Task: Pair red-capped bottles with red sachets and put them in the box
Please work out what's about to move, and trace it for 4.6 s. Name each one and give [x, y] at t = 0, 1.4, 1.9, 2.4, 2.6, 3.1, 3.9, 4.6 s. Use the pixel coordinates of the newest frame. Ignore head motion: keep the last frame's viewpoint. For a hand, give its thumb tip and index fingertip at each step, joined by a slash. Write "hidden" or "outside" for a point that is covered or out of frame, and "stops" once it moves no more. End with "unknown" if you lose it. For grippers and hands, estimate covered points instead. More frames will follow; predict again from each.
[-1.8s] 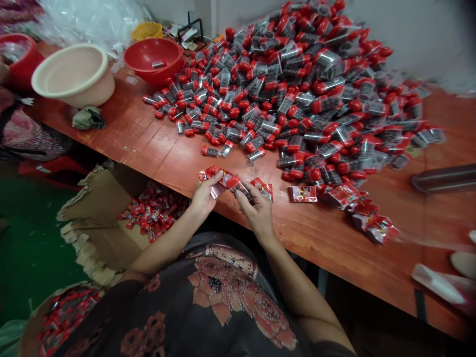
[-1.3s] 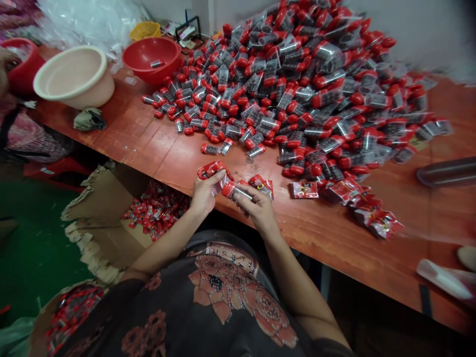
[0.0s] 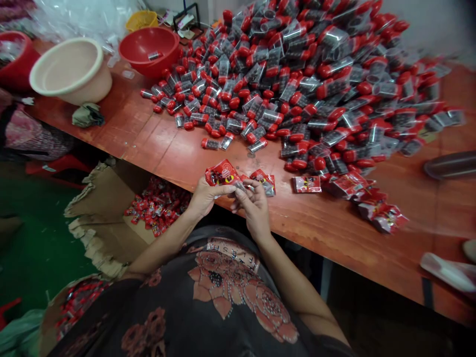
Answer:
bunch of red sachets: [219, 176] [215, 174] [207, 171] [211, 176] [215, 175] [217, 172] [220, 174] [220, 175]
red-capped bottle: [238, 185] [230, 170] [248, 182] hidden hidden hidden hidden hidden
red-capped bottle: [257, 146] [257, 146] [254, 145] [251, 146] [237, 178] [240, 183] [243, 186] [242, 192]
left hand: [236, 187]/[231, 181] [228, 173]/[224, 172] [213, 163]/[212, 163] [215, 166]/[214, 166] [218, 165]/[217, 164] [228, 168]/[226, 166] [227, 165]/[224, 168] [231, 168]/[229, 170]
right hand: [237, 191]/[241, 179] [232, 176]/[226, 163] [250, 148]/[260, 140] [251, 156]/[258, 137] [239, 187]/[239, 170] [239, 191]/[240, 174] [241, 195]/[243, 179] [240, 197]/[236, 185]

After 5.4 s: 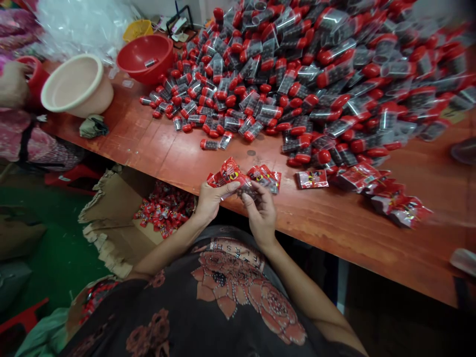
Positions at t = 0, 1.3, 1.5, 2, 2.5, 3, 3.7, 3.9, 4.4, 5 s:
bunch of red sachets: [222, 176] [222, 185] [222, 182] [219, 179] [222, 179] [219, 178] [222, 183] [222, 182] [223, 182] [218, 191]
red-capped bottle: [246, 188] [245, 193] [247, 194] [240, 192] [240, 191] [240, 193] [240, 196] [241, 196] [245, 198] [248, 192]
left hand: [239, 184]/[234, 178] [240, 188]/[235, 184] [238, 186]/[234, 181] [235, 185]/[230, 179] [235, 187]/[231, 181] [232, 182]/[228, 176] [237, 184]/[233, 187] [238, 185]/[232, 188] [243, 192]/[236, 188] [239, 191]/[233, 185]

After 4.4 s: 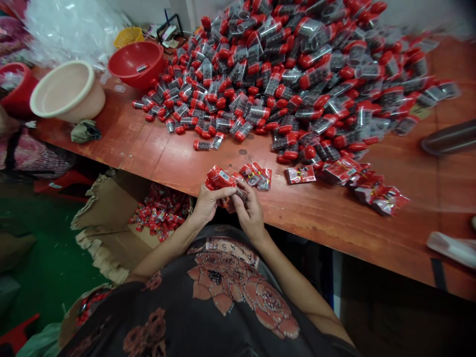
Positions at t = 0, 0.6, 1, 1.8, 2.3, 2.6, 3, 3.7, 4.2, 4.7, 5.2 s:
bunch of red sachets: [216, 179] [212, 189] [211, 189] [211, 182] [212, 179] [218, 184] [215, 181] [217, 191] [216, 187] [217, 188] [218, 192]
left hand: [235, 189]/[229, 185] [232, 187]/[226, 182] [230, 185]/[225, 190] [230, 185]/[225, 187] [233, 185]/[225, 173] [241, 193]/[234, 184] [233, 184]/[224, 189] [235, 190]/[230, 180] [234, 187]/[229, 184] [236, 187]/[232, 190] [236, 191]/[232, 195]
right hand: [235, 199]/[238, 180] [239, 196]/[241, 179] [233, 200]/[240, 182] [232, 197]/[237, 187] [229, 199]/[234, 189] [230, 200]/[241, 187] stops

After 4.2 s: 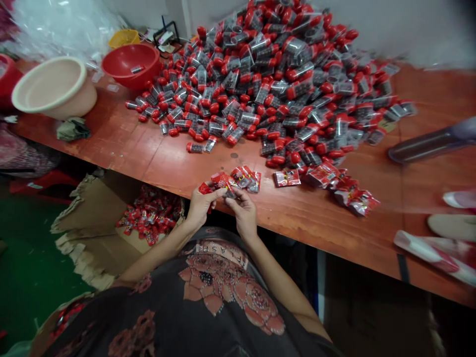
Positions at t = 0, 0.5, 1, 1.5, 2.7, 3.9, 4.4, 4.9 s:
red-capped bottle: hidden hidden hidden hidden hidden [262, 145] [230, 177] [229, 182]
left hand: [225, 188]/[221, 185] [227, 189]/[224, 191] [227, 192]/[223, 196] [227, 192]/[224, 189] [222, 183]/[221, 179] [214, 172]/[213, 172] stops
right hand: [227, 199]/[230, 187] [229, 199]/[232, 187] [228, 198]/[230, 188] [231, 198]/[232, 186] [231, 189]/[232, 179] [256, 148]/[260, 137] [223, 186]/[229, 171] [222, 185]/[227, 174]

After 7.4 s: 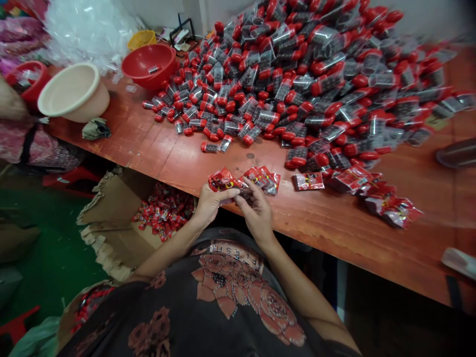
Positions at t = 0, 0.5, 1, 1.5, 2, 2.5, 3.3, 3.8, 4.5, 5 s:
bunch of red sachets: [220, 180] [223, 184] [227, 184] [233, 182] [225, 183] [219, 182] [217, 178] stops
red-capped bottle: [239, 187] [241, 189] [273, 183] [250, 179] hidden hidden hidden hidden hidden hidden
red-capped bottle: hidden hidden hidden hidden [308, 150] [245, 185] [242, 186] [244, 187] stops
left hand: [238, 190]/[231, 184] [240, 192]/[237, 187] [237, 185]/[235, 181] [245, 181]/[244, 175] [234, 173]/[232, 174] [228, 170]/[228, 170] [231, 174]/[227, 173] [236, 182]/[228, 175] [235, 186]/[227, 166] [231, 176]/[224, 170]
right hand: [238, 197]/[242, 177] [236, 196]/[237, 185] [271, 184]/[278, 178] [250, 182]/[245, 167] [294, 154]/[289, 151] [244, 191]/[240, 177] [242, 187]/[246, 181] [241, 192]/[241, 181] [245, 194]/[248, 183] [243, 198]/[246, 189]

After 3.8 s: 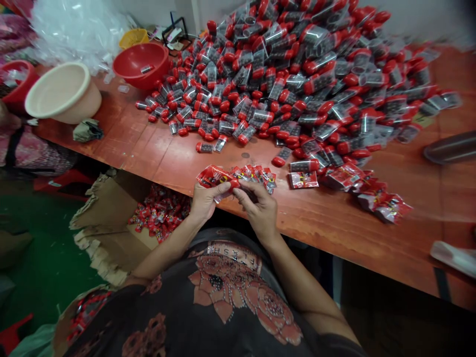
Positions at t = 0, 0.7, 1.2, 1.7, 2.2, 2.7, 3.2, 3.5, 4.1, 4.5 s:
bunch of red sachets: [212, 178] [213, 177] [212, 179] [212, 178] [219, 176] [220, 176] [222, 179] [218, 177] [216, 178] [221, 178]
left hand: [232, 183]/[224, 175] [231, 186]/[222, 166] [226, 177]/[220, 171] [227, 179]/[221, 171] [239, 189]/[231, 172] [241, 189]/[234, 184] [244, 188]/[238, 184] [233, 181]/[229, 178] [228, 178]/[226, 179] [239, 189]/[232, 182]
right hand: [237, 193]/[237, 182] [241, 194]/[243, 183] [238, 198]/[242, 190] [240, 199]/[240, 192] [243, 196]/[245, 188] [244, 192]/[246, 186] [248, 193]/[251, 186] [245, 195]/[249, 184] stops

